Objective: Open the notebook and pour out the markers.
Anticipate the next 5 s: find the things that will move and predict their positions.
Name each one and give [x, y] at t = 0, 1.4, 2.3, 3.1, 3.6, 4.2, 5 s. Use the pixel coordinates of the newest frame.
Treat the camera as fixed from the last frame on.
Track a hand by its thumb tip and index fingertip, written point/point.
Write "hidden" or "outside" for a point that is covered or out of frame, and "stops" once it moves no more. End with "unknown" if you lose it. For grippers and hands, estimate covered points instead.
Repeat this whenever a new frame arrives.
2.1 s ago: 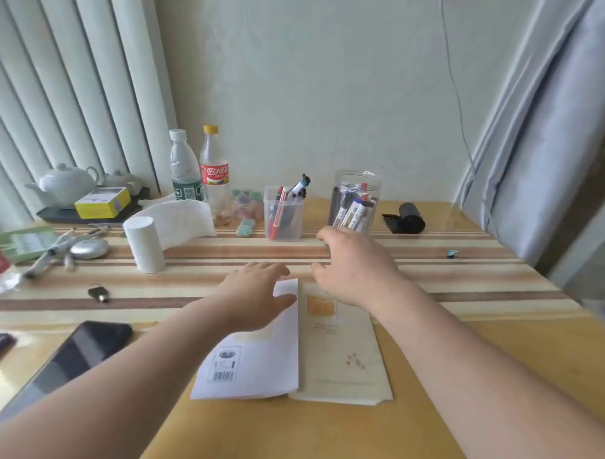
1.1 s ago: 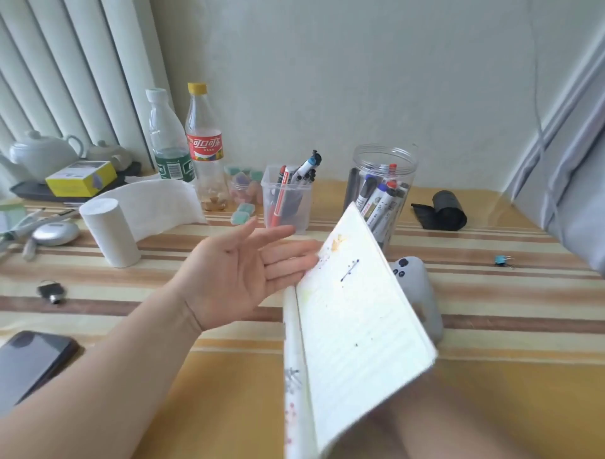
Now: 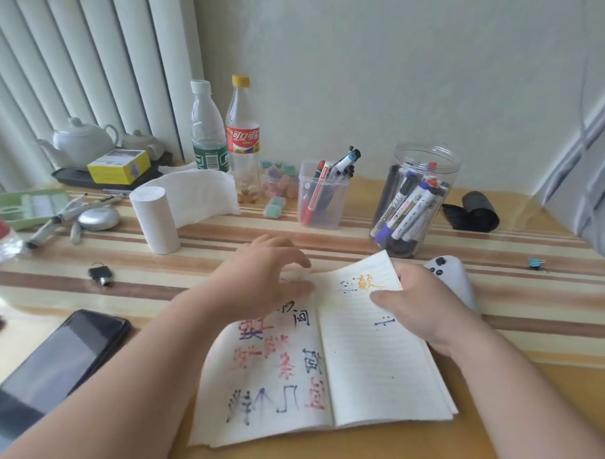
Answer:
clear round plastic jar: [415, 201] [415, 201] [415, 201] [341, 203] [335, 240] [341, 218] [296, 186]
bunch of whiteboard markers: [408, 210] [408, 210] [408, 210] [345, 211] [335, 240] [335, 219] [295, 213]
left hand: [317, 285]/[313, 264] [314, 248]/[318, 258] [320, 252]/[313, 264] [301, 212]/[285, 188] [326, 233]/[301, 207] [313, 224]/[289, 200] [324, 254]/[286, 209]
right hand: [373, 300]/[362, 289] [352, 235]/[358, 244] [398, 190]/[474, 167] [345, 247]/[357, 166] [328, 260]/[345, 185] [364, 184]/[376, 181] [267, 167]/[327, 110]

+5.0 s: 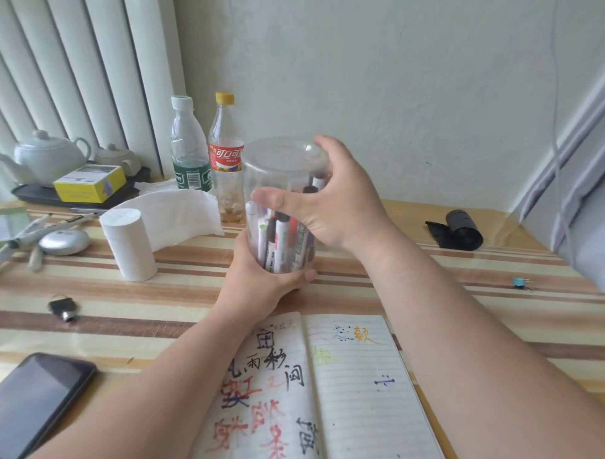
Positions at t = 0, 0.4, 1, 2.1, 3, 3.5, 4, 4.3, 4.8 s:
clear round plastic jar: [283, 208] [304, 209] [307, 196] [372, 225] [418, 236] [415, 242] [420, 225] [435, 218] [442, 218]
bunch of whiteboard markers: [282, 237] [295, 237] [293, 237] [300, 261] [307, 273] [309, 274] [300, 274] [302, 274] [305, 271]
left hand: [313, 279]/[271, 231] [320, 279]/[278, 221] [321, 279]/[278, 222] [320, 282]/[284, 222] [315, 269]/[299, 236] [295, 258]/[272, 240] [277, 248]/[258, 230] [277, 250]/[262, 235] [283, 253]/[270, 236]
right hand: [252, 192]/[314, 130] [281, 176]/[342, 133] [292, 145]/[347, 118] [404, 176]/[411, 186] [423, 228]/[467, 193] [423, 264]/[416, 214] [409, 253]/[429, 201] [410, 233]/[466, 204] [453, 223]/[483, 222]

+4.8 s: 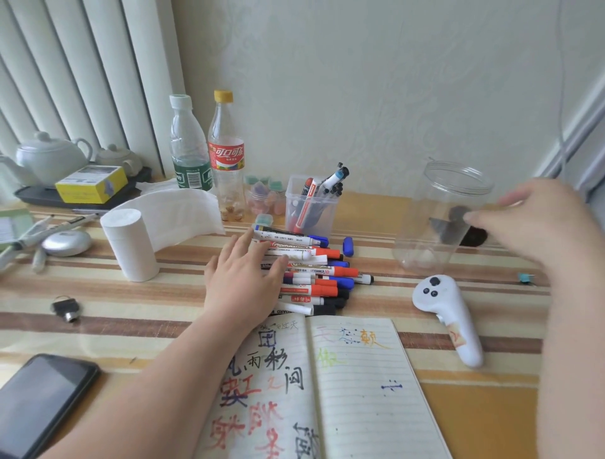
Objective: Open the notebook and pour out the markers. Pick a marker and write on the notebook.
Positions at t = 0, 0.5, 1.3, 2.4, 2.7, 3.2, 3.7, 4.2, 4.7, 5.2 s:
white marker with blue tip: hidden hidden hidden [329, 274] [332, 277] [335, 281] [335, 285] [332, 284] [324, 317] [318, 388]
blue marker cap: [348, 247] hidden hidden [386, 263] [396, 279] [387, 290] [386, 294] [379, 292] [367, 334] [324, 445]
left hand: [282, 251]/[269, 235] [277, 255]/[268, 234] [312, 274]/[263, 237] [316, 276]/[316, 265] [318, 279]/[317, 267] [325, 285]/[323, 271] [328, 287]/[326, 284] [331, 288]/[317, 293] [324, 330]/[321, 311] [273, 244]/[259, 229]
right hand: [453, 220]/[484, 218] [353, 249]/[347, 242] [300, 232]/[288, 231] [384, 275]/[381, 263] [404, 287]/[394, 278] [387, 299]/[377, 290] [383, 303]/[370, 286] [365, 294]/[364, 290] [352, 342]/[363, 342] [307, 389]/[355, 431]

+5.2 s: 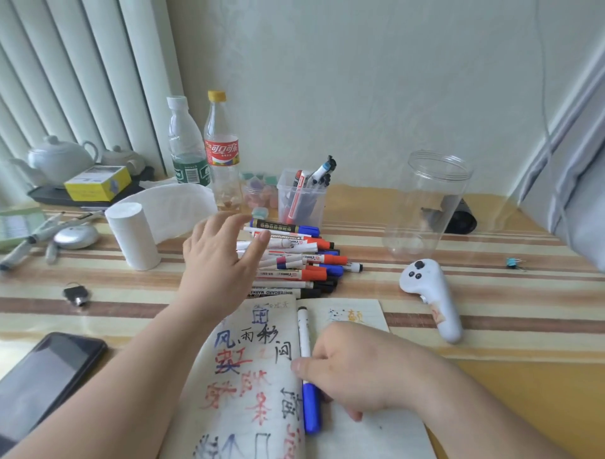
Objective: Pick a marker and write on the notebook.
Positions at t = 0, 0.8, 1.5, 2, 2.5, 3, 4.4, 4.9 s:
square translucent plastic box: [302, 200] [306, 194] [309, 190] [324, 202] [305, 210] [319, 209] [381, 132] [334, 170]
bunch of assorted pens: [305, 190] [311, 186] [310, 182] [301, 215] [276, 227] [285, 235] [290, 248] [290, 249]
white marker with blue tip: [306, 360] [308, 343] stops
blue marker cap: [311, 409] [313, 384] stops
left hand: [265, 230]/[254, 217] [232, 204]/[250, 214] [292, 218]/[286, 221] [277, 173]/[282, 206] [268, 188]/[273, 187] [283, 208]/[270, 223] [288, 213]/[287, 221] [289, 219]/[292, 222]
right hand: [294, 356]/[336, 394] [292, 209]/[330, 184] [308, 215]/[326, 177] [332, 226]/[327, 174] [333, 216]/[293, 177] [345, 205]/[299, 176] [374, 170]/[383, 88] [331, 189]/[355, 149]

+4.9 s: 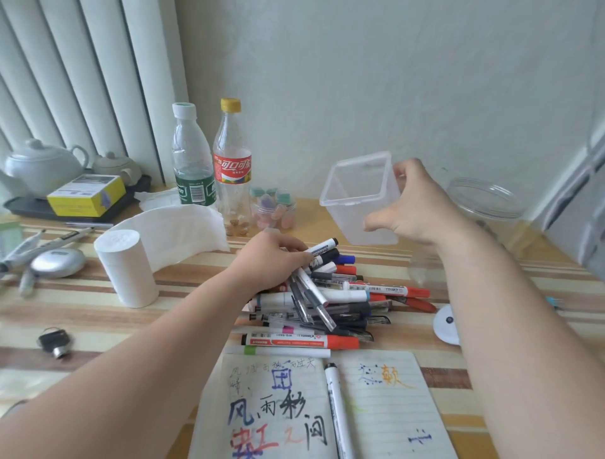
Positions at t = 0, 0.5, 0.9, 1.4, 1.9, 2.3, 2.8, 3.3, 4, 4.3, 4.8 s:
square translucent plastic box: [364, 199] [337, 220] stops
bunch of assorted pens: [312, 289] [313, 288] [313, 287] [326, 286] [340, 312] [332, 293] [324, 296] stops
white marker with blue tip: [338, 412] [338, 412] [338, 412] [338, 412] [352, 433] [393, 359] [381, 365] [350, 341] [413, 342] [397, 365] [417, 356]
blue marker cap: outside outside outside outside outside hidden hidden hidden [413, 416] [340, 403] [341, 403]
left hand: [309, 251]/[313, 255] [308, 246]/[293, 235] [308, 241]/[293, 228] [296, 279]/[287, 269] [338, 374]/[333, 345] [336, 338]/[320, 325] [305, 309]/[284, 286] [238, 307]/[246, 290] [357, 401]/[334, 390] [376, 401]/[368, 406] [392, 407]/[385, 359]
right hand: [362, 222]/[388, 175] [343, 248]/[347, 216] [351, 250]/[347, 221] [389, 317]/[400, 325] [347, 442]/[375, 432] [400, 372]/[418, 373] [392, 380]/[391, 373] [341, 347]/[355, 358] [401, 327]/[400, 361] [376, 391]/[371, 392] [405, 360]/[410, 374]

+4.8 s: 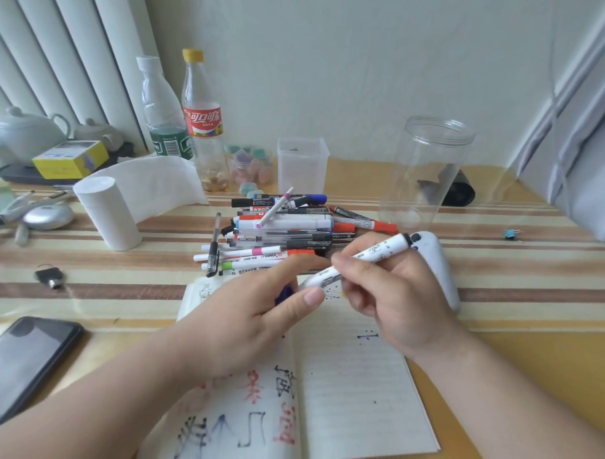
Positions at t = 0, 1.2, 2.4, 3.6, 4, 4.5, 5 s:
white marker with blue tip: [357, 261] [389, 283] [375, 291] [379, 290] [381, 290] [381, 288] [376, 287]
left hand: [320, 287]/[329, 265] [324, 369]/[312, 291] [329, 365]/[322, 301] [329, 370]/[323, 303] stops
right hand: [340, 258]/[344, 269] [352, 305]/[352, 302] [333, 311]/[346, 314] [342, 312]/[351, 315] [342, 312]/[357, 315] [344, 315]/[358, 316] [336, 308]/[349, 310]

